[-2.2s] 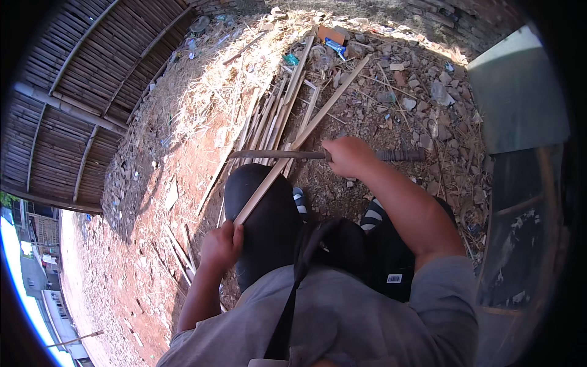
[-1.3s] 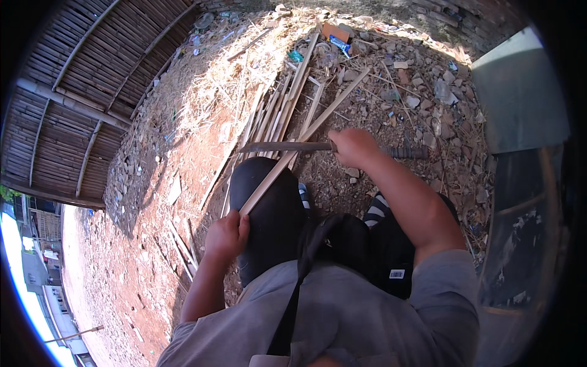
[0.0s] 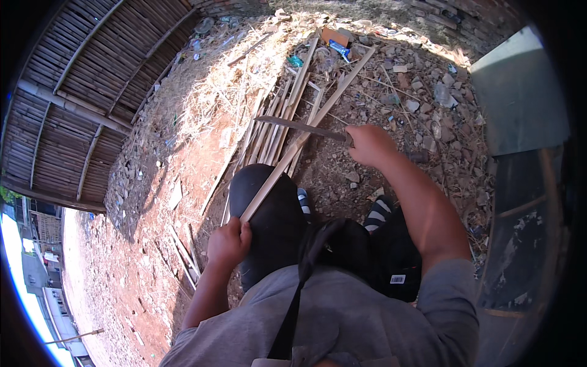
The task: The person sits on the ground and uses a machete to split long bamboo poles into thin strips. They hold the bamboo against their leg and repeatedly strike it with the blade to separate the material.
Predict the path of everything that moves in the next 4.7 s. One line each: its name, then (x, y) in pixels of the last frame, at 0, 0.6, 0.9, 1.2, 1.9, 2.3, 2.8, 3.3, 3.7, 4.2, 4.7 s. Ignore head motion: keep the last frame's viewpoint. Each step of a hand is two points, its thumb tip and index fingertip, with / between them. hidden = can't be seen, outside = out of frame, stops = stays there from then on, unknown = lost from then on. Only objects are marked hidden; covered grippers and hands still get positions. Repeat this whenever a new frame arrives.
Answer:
machete with wooden handle: (318, 131) (394, 78) (390, 85) (385, 92) (418, 128) (410, 127) (404, 134) (404, 139) (405, 142) (404, 143) (398, 143)
narrow bamboo strip: (303, 139) (237, 151) (169, 224) (200, 291) (173, 306) stops
wide bamboo slat: (289, 108) (289, 108) (289, 108) (289, 108) (289, 108) (289, 108) (289, 108) (289, 108) (289, 108) (278, 121) (265, 136)
left hand: (246, 224)/(238, 231) (206, 253)/(204, 256) (196, 300)/(199, 304) (214, 313)/(203, 317) (246, 231)/(234, 225) (259, 226)/(252, 223) (261, 205)/(256, 200) (262, 195)/(259, 187) (265, 192)/(258, 184) (267, 186)/(261, 183) (239, 211)/(242, 207)
right hand: (351, 150)/(352, 141) (400, 118)/(404, 114) (399, 121)/(403, 120) (396, 125)/(400, 121) (437, 163)/(441, 151) (429, 161)/(433, 150) (425, 163)/(429, 152) (424, 166)/(428, 155) (425, 167)/(427, 158) (425, 168)/(425, 159) (416, 166)/(418, 157)

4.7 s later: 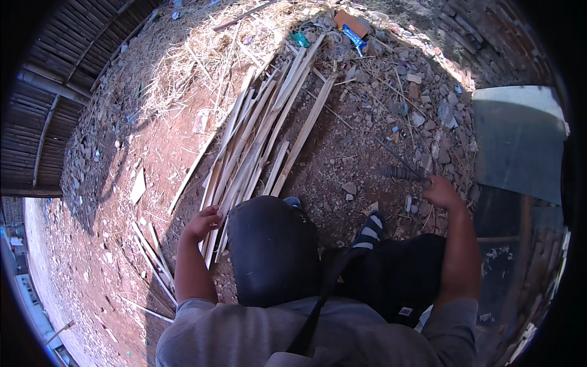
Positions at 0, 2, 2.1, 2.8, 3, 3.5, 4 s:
machete with wooden handle: (409, 166) (414, 125) (414, 127) (326, 214) (338, 188) (328, 203) (327, 208)
wide bamboo slat: (261, 133) (352, 198) (354, 200) (358, 201) (354, 207) (351, 196) (353, 204)
left hand: (219, 217)/(221, 210) (225, 305)/(213, 298) (226, 304)/(213, 297) (248, 295)/(227, 299) stops
right hand: (424, 196)/(426, 184) (389, 191)/(391, 186) (390, 191)/(392, 186) (365, 220)/(369, 206) (373, 208)/(373, 197) (371, 211)/(371, 200) (376, 206)/(372, 193)

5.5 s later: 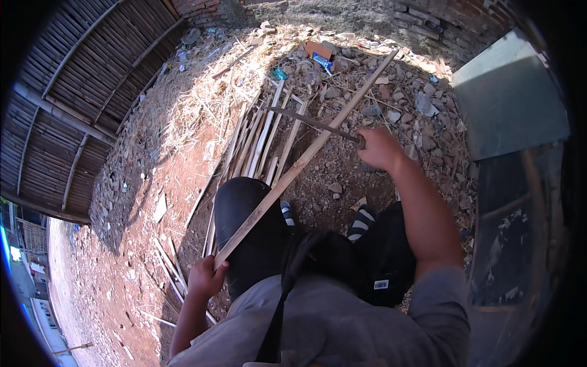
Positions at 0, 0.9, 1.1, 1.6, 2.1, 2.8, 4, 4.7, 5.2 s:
machete with wooden handle: (328, 128) (341, 107) (316, 144) (320, 142) (344, 126) (367, 113) (400, 110) (372, 109) (399, 111)
wide bamboo slat: (304, 161) (304, 157) (306, 156) (302, 159) (310, 162) (288, 183) (286, 184) (281, 180) (281, 184)
left hand: (227, 263)/(213, 271) (224, 263)/(210, 269) (222, 264)/(209, 269) (215, 270)/(202, 272) (214, 269)/(202, 265) (185, 282)/(174, 281) (181, 280)/(171, 279) (183, 281)/(172, 282) (177, 279)/(167, 280)
right hand: (359, 150)/(359, 144) (372, 140)/(369, 130) (363, 152)/(359, 143) (366, 151)/(362, 141) (379, 142)/(378, 134) (395, 137)/(392, 130) (405, 137)/(407, 130) (401, 134)/(403, 124) (401, 136)/(407, 130)

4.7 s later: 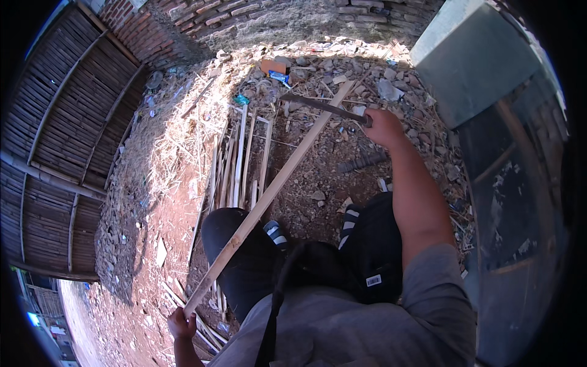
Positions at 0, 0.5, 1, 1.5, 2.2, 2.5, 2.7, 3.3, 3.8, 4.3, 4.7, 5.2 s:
machete with wooden handle: (336, 110) (363, 105) (365, 82) (313, 119) (293, 146) (300, 127) (280, 166) (305, 123) (323, 110) (304, 122) (325, 111) (322, 106)
wide bamboo slat: (266, 199) (267, 203) (263, 197) (265, 190) (271, 186) (272, 189) (272, 190) (273, 191) (274, 187) (272, 181) (271, 185) (276, 183)
left hand: (193, 313)/(184, 315) (188, 312)/(178, 314) (193, 312)/(184, 314) (204, 316)/(200, 313) (220, 304)/(210, 312) (219, 302)/(209, 311) (220, 304)/(209, 312) (220, 304)/(206, 309) (220, 303)/(206, 309) (219, 304)/(208, 310) (217, 302)/(206, 308) (218, 299)/(207, 305)
right hand: (369, 127)/(370, 117) (371, 129)/(376, 121) (369, 122)/(375, 116) (345, 143)/(343, 127) (327, 160)/(324, 148) (328, 148)/(327, 140) (322, 164)/(320, 151) (338, 149)/(338, 138) (343, 137)/(341, 126) (332, 148)/(331, 134) (345, 134)/(343, 123) (346, 135)/(346, 126)

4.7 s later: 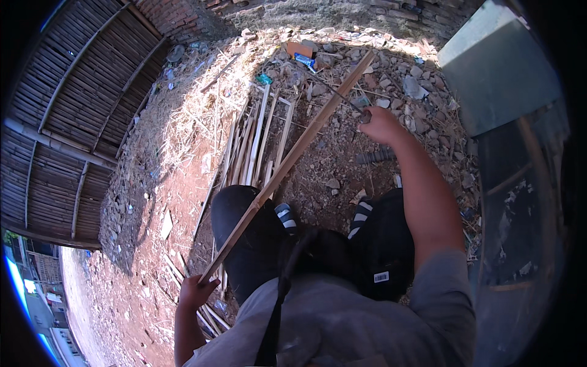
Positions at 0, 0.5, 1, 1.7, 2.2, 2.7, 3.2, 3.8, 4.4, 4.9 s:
machete with wooden handle: (345, 99) (342, 95) (339, 92) (293, 151) (307, 128) (348, 75) (386, 72) (395, 64) (373, 20) (375, 32)
wide bamboo slat: (283, 170) (288, 168) (286, 168) (283, 165) (278, 160) (287, 153) (294, 158) (298, 162) (279, 136) (285, 128)
left hand: (218, 283)/(206, 289) (219, 281)/(208, 286) (219, 282)/(209, 285) (221, 286)/(211, 290) (223, 286)/(214, 291) (224, 282)/(215, 287) (221, 280)/(213, 285) (221, 278)/(212, 282) (268, 180)/(253, 163) (264, 163)/(266, 168)
right hand: (362, 125)/(362, 114) (364, 126)/(364, 117) (361, 127)/(361, 115) (339, 152)/(337, 144) (347, 140)/(345, 125) (342, 121)/(350, 121) (357, 86)/(356, 88) (366, 89)/(371, 94) (330, 61)/(336, 65) (333, 81)/(340, 82)

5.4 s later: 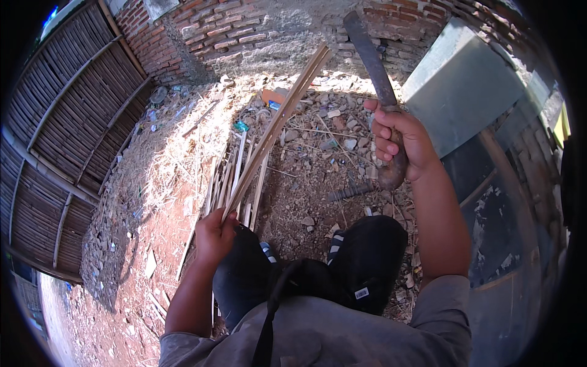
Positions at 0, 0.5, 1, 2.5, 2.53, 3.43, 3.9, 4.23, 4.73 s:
machete with wooden handle: (382, 87) (369, 92) (355, 47) (315, 40) (317, 48) (308, 105) (300, 134) (284, 146) (281, 152)
wide bamboo slat: (249, 172) (254, 173) (242, 130) (250, 99) (251, 102) (242, 118) (241, 130) (235, 135) (230, 138)
left hand: (231, 213)/(232, 218) (228, 215)/(229, 215) (239, 149)/(232, 139) outside outside outside outside outside (148, 0)/outside
right hand: (381, 111)/(367, 106) (374, 123)/(354, 113) (365, 88)/(349, 71) (386, 66)/(381, 26) (385, 76)/(381, 39) (350, 131)/(356, 114) (336, 155)/(340, 143) (320, 166)/(325, 150) (316, 166)/(315, 155)

